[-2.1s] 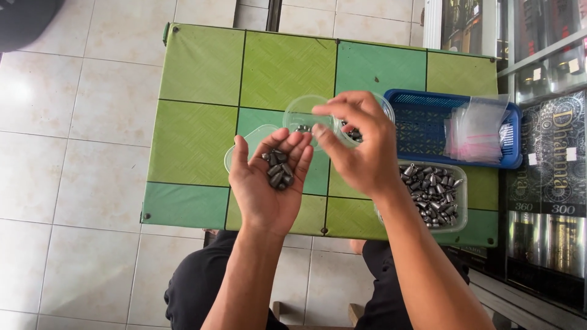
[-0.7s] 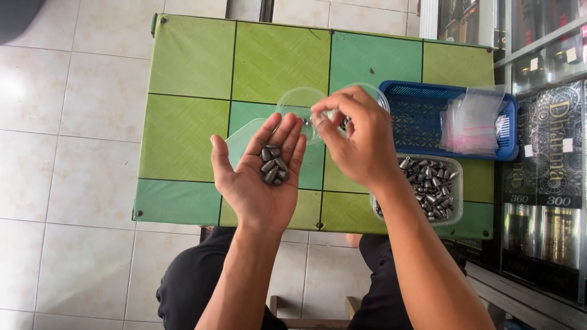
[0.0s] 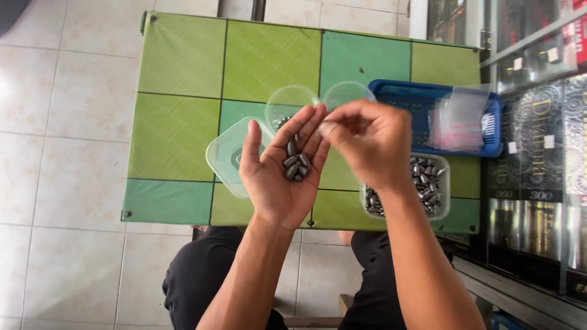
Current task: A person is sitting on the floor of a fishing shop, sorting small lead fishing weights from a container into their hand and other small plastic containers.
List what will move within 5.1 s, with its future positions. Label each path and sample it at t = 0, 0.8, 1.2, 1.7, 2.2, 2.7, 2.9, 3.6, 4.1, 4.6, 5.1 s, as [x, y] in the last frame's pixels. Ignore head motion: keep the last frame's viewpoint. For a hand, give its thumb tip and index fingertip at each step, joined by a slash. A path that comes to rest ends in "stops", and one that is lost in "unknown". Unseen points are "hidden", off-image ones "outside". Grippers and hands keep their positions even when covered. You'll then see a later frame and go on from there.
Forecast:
handful of lead fishing weights: [296, 164] [313, 165] [297, 166] [184, 166] [219, 176] [253, 178] [274, 175] [299, 168] stops
left hand: [248, 124]/[307, 108] [277, 124]/[324, 115] [255, 125]/[307, 114] [155, 140]/[180, 144] [207, 144]/[215, 117] [256, 146]/[253, 114] [259, 142]/[272, 113] [272, 132]/[302, 109] [261, 135]/[299, 107] stops
right hand: [327, 128]/[329, 122] [337, 135]/[338, 124] [303, 146]/[302, 136] [271, 153]/[271, 151] [229, 171]/[230, 152] [247, 167]/[249, 157] [273, 146]/[273, 137] [343, 119]/[359, 95] [313, 171]/[299, 150] [354, 127]/[359, 113] [354, 125]/[360, 107]

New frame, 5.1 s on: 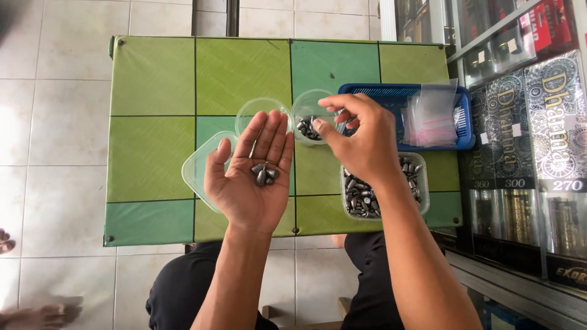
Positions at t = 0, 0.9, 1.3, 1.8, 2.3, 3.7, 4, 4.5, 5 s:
handful of lead fishing weights: [264, 174] [261, 178] [256, 178] [264, 175] [242, 175] [253, 176] [254, 177] [259, 173] hidden
small lead fishing weight: hidden [303, 131] [331, 111] hidden hidden hidden hidden hidden hidden
small lead fishing weight: hidden hidden hidden hidden hidden [266, 178] [333, 111] hidden hidden
left hand: [222, 142]/[259, 113] [216, 149]/[255, 117] [210, 149]/[248, 118] [217, 150]/[258, 116] [202, 154]/[229, 120] [210, 154]/[247, 128] [213, 151]/[248, 126] [216, 148]/[254, 122] [212, 151]/[257, 109]
right hand: [316, 123]/[320, 105] [302, 138]/[300, 124] [320, 118]/[329, 104] [272, 186]/[273, 176] [293, 134]/[286, 121] [266, 187]/[259, 175] [330, 116]/[329, 102] [294, 134]/[295, 128] [294, 146]/[286, 131]

